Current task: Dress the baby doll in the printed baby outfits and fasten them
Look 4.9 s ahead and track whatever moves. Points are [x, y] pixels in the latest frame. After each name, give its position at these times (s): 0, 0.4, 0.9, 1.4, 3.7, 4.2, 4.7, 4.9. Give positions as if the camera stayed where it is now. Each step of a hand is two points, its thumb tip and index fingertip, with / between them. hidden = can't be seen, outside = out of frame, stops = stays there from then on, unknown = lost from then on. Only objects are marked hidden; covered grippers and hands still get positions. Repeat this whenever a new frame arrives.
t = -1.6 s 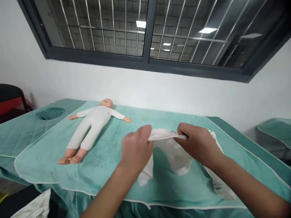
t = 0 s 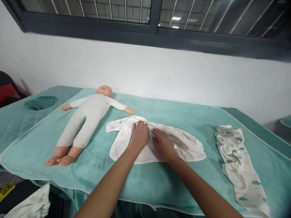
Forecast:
left hand: [146, 129]/[146, 126] [149, 126]/[148, 116] [149, 124]/[147, 119] [149, 124]/[147, 121] [148, 123]/[148, 122] [147, 123]/[147, 121] [146, 123]/[146, 115] [146, 122]/[146, 113]
right hand: [155, 137]/[151, 131] [164, 125]/[167, 119] [164, 131]/[160, 127] [188, 125]/[188, 127] [196, 121]/[196, 119] [177, 123]/[175, 119] [182, 120]/[179, 118] [157, 126]/[154, 122]

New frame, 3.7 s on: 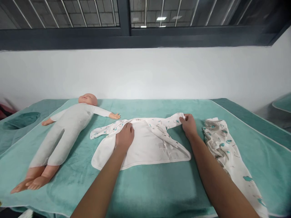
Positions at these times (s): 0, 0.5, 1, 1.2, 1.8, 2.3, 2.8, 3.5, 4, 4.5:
white printed baby shirt: [145, 141] [145, 141] [144, 141] [140, 141] [143, 141] [141, 141] stops
left hand: [132, 127]/[133, 125] [131, 127]/[132, 124] [130, 127]/[130, 119] [129, 127]/[129, 117] [125, 127]/[125, 120] [107, 131]/[108, 125] [100, 132]/[99, 127] [96, 132]/[98, 129] [88, 134]/[92, 129] [89, 134]/[92, 129]
right hand: [182, 118]/[183, 116] [163, 122]/[161, 118] [165, 120]/[162, 117] [140, 129]/[136, 126] [133, 130]/[131, 124] stops

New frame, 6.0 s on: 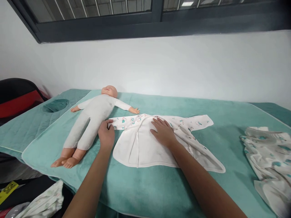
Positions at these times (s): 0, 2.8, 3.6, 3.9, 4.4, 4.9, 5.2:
baby doll: [94, 113] [96, 113] [173, 137] [170, 138] stops
white printed baby shirt: [160, 141] [151, 142] [151, 142] [151, 142] [146, 144] [149, 141] [147, 142]
left hand: [111, 127]/[113, 122] [87, 112]/[95, 116] [167, 144]/[164, 135] [155, 137]/[157, 134] [151, 136]/[155, 129] [130, 122]/[130, 118] [126, 119]/[124, 120]
right hand: [152, 129]/[151, 123] [106, 93]/[106, 97] [168, 105]/[172, 102] [171, 106]/[174, 105] [137, 127]/[139, 121] [139, 121]/[142, 121] [139, 122]/[144, 123]

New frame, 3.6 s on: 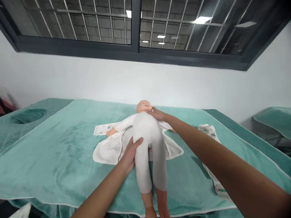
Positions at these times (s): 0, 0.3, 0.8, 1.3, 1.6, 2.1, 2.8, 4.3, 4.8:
white printed baby shirt: [132, 144] [132, 144] [129, 144] [131, 142] [130, 141] [127, 141] [129, 139] [130, 138] [127, 137]
left hand: [144, 138]/[142, 134] [135, 136]/[138, 134] [133, 137]/[136, 131] [115, 127]/[115, 123] [111, 124]/[109, 124] [120, 125]/[120, 126] [125, 123]/[129, 124] [129, 117]/[130, 121] [132, 115]/[134, 119]
right hand: [145, 111]/[149, 109] [148, 112]/[150, 111] [121, 131]/[123, 126] [122, 124]/[125, 125] [123, 126]/[127, 127] [124, 125]/[129, 125] [129, 123]/[128, 123] [156, 120]/[160, 129] unknown

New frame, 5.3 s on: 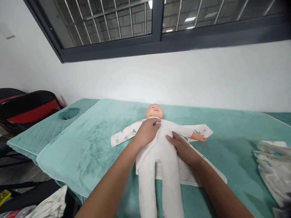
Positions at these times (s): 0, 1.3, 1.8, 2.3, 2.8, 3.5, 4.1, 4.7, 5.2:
baby doll: hidden [150, 151] [148, 149] [144, 149] [148, 151] [153, 154] stops
white printed baby shirt: [146, 142] [178, 159] [172, 153] [169, 153] [173, 151] [161, 143] [157, 144] [152, 144] [153, 146]
left hand: [160, 123]/[163, 125] [174, 130]/[177, 129] [168, 122]/[172, 121] [160, 127]/[164, 128] [173, 129]/[172, 123] [157, 119]/[162, 120] [158, 122]/[156, 117] [134, 138]/[136, 141] [136, 143]/[136, 137]

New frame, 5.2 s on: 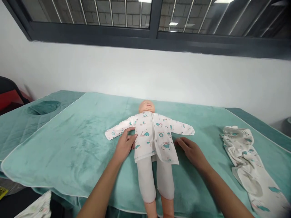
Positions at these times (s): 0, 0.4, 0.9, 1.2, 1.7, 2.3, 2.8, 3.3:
baby doll: [152, 144] [152, 144] [152, 144] [152, 144] [152, 144] [152, 144] [152, 144] [154, 132]
white printed baby shirt: [152, 136] [153, 136] [153, 136] [151, 135] [151, 135] [151, 135] [151, 135] [155, 123]
left hand: [137, 134]/[135, 129] [137, 133]/[136, 130] [136, 135]/[134, 129] [130, 134]/[129, 129] [124, 132]/[125, 129] [106, 134]/[108, 135] [128, 139]/[131, 137] [143, 123]/[141, 118]
right hand: [177, 139]/[177, 147] [171, 147]/[169, 155] [168, 124]/[167, 124] [153, 115]/[152, 115] [159, 112]/[158, 113] [165, 123]/[170, 135] [166, 128]/[171, 140] [172, 129]/[167, 124]

